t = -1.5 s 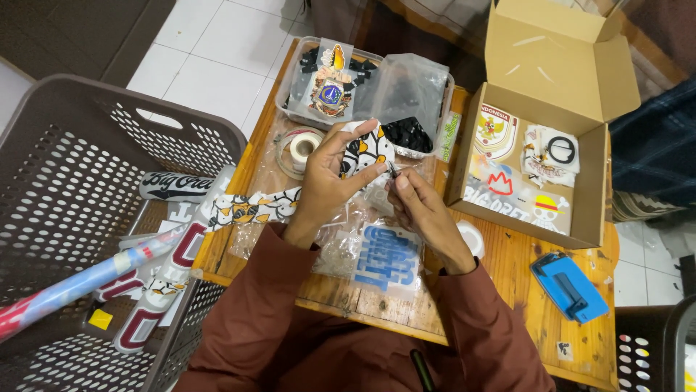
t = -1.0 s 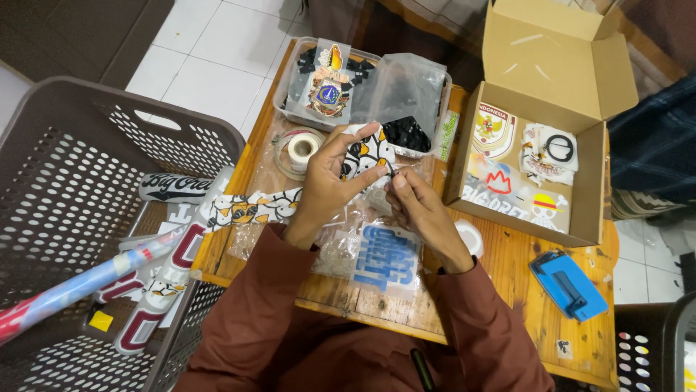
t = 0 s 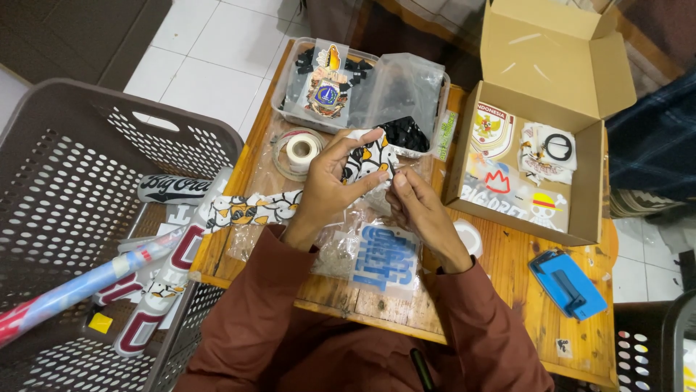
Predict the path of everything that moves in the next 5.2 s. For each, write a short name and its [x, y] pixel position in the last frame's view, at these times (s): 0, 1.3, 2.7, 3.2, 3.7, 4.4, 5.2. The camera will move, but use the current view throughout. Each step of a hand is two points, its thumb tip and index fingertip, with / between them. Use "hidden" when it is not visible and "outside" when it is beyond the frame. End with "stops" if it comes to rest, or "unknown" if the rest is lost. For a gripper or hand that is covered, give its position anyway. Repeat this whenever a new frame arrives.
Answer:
left hand: [388, 179]/[378, 135] [389, 179]/[376, 143] [384, 167]/[374, 135] [389, 175]/[379, 145] [390, 178]/[381, 145] [392, 179]/[380, 130] [378, 165]/[383, 134]

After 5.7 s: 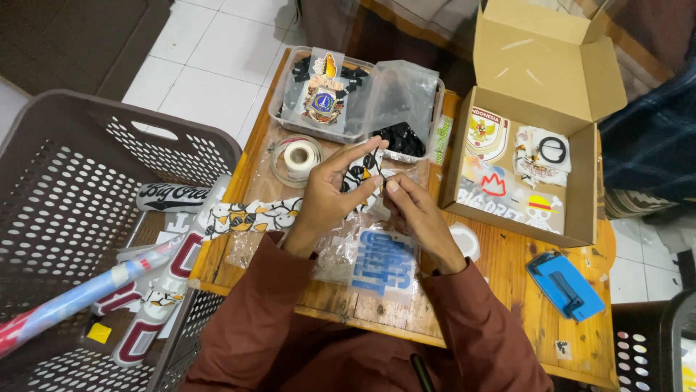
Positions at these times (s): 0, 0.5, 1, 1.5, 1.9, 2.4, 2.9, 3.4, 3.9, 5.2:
left hand: [381, 180]/[378, 138] [384, 183]/[379, 138] [379, 180]/[370, 133] [382, 181]/[375, 134] [377, 179]/[368, 130] [385, 185]/[379, 139] [390, 191]/[387, 145] [392, 191]/[387, 145] [394, 195]/[391, 149] [378, 173]/[379, 147]

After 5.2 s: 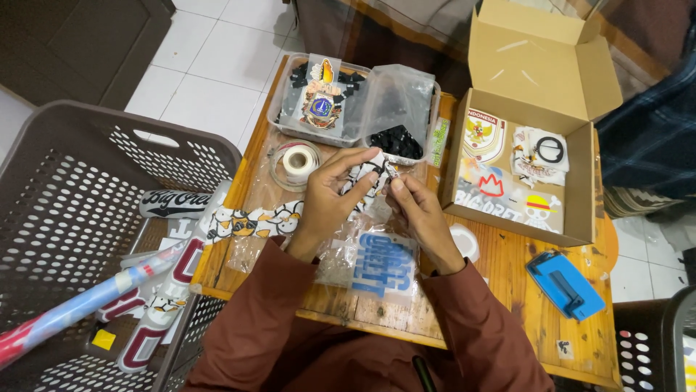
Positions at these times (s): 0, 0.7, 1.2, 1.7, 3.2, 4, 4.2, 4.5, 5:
left hand: [375, 175]/[375, 149] [381, 183]/[380, 152] [380, 177]/[380, 149] [380, 182]/[377, 151] [393, 194]/[389, 155] [373, 175]/[379, 152] [374, 174]/[369, 154] [375, 171]/[366, 151] [377, 176]/[368, 155]

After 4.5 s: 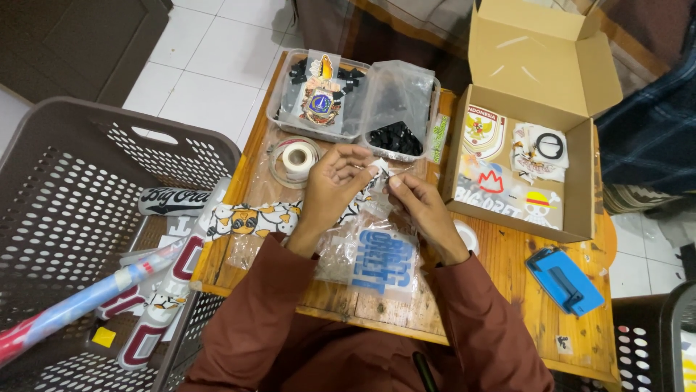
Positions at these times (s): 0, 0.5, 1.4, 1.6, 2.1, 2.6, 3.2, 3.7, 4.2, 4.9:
duck-patterned sticker strip: [282, 217] [281, 217] [284, 215] [284, 216] [283, 215] [280, 216] [282, 216] [282, 217] [282, 217] [270, 225]
pink-handled thread snips: [391, 180] [392, 180] [422, 177] [424, 177] [424, 171] [485, 151] [404, 192] [399, 194] [399, 196] [440, 166]
left hand: [375, 168]/[366, 148] [378, 173]/[369, 151] [386, 184]/[389, 173] [384, 190]/[395, 184] [384, 188]/[394, 167] [383, 189]/[387, 163] [389, 201]/[394, 172] [391, 205]/[396, 179] [392, 205]/[398, 178] [392, 202]/[393, 165]
right hand: [393, 176]/[385, 191] [393, 177]/[387, 194] [398, 175]/[413, 194] [401, 174]/[415, 192] [430, 161]/[419, 180] [493, 151]/[482, 158] [408, 191]/[403, 203] [399, 193]/[395, 202] [400, 195]/[396, 203] [439, 168]/[432, 168]

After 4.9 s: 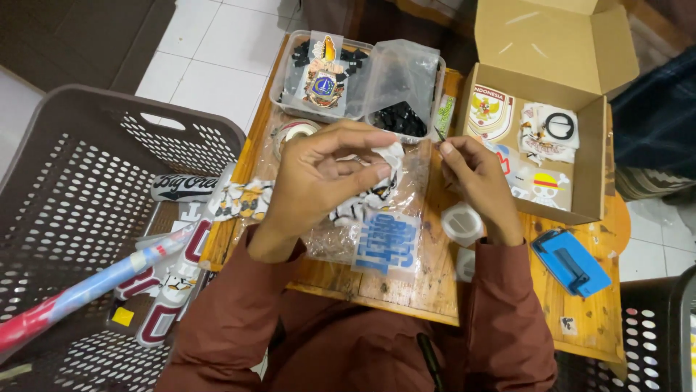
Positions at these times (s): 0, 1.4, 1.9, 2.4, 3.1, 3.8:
duck-patterned sticker strip: [272, 200] [231, 287] [201, 286] [216, 280] stops
pink-handled thread snips: [444, 143] [333, 159] [330, 162] [361, 145] stops
small white sticker scrap: hidden [284, 316] [301, 316] [404, 170] [430, 172] [432, 171]
left hand: [391, 176]/[392, 138] [284, 323]/[288, 313] [292, 310]/[297, 297] [404, 169]/[413, 151] [419, 162]/[414, 168] [426, 167]/[426, 170]
right hand: [443, 146]/[436, 148] [351, 157]/[337, 159] [345, 157]/[330, 156] [409, 186]/[403, 161] [441, 183]/[437, 177] [437, 176]/[431, 175]

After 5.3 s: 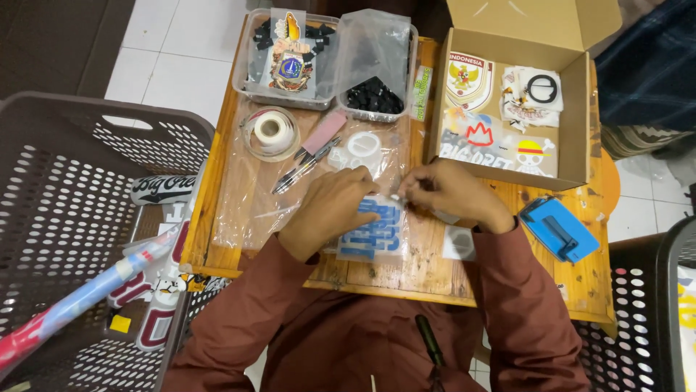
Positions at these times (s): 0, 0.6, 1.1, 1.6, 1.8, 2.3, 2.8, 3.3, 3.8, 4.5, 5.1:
translucent sticker with blue lettering: [371, 228] [371, 229] [384, 187] [386, 185] [386, 184] [382, 181] [383, 177] [381, 176] [380, 174] [382, 177] [390, 167]
left hand: [372, 218]/[372, 196] [371, 220]/[369, 200] [385, 180]/[385, 163] [393, 174]/[392, 156] [394, 174]/[392, 157] [392, 164]/[393, 156] [390, 162]/[391, 156] [391, 163]/[389, 154] [390, 160]/[389, 151] [390, 163]/[390, 152] [369, 136]/[385, 126]
right hand: [404, 192]/[405, 194] [394, 204]/[399, 208] [420, 160]/[414, 152] [411, 173]/[413, 176] [409, 172]/[410, 176] [410, 168]/[407, 173] [417, 158]/[411, 168] [415, 165]/[407, 170] [419, 164]/[413, 168] [410, 169]/[410, 173] [415, 156]/[416, 162]

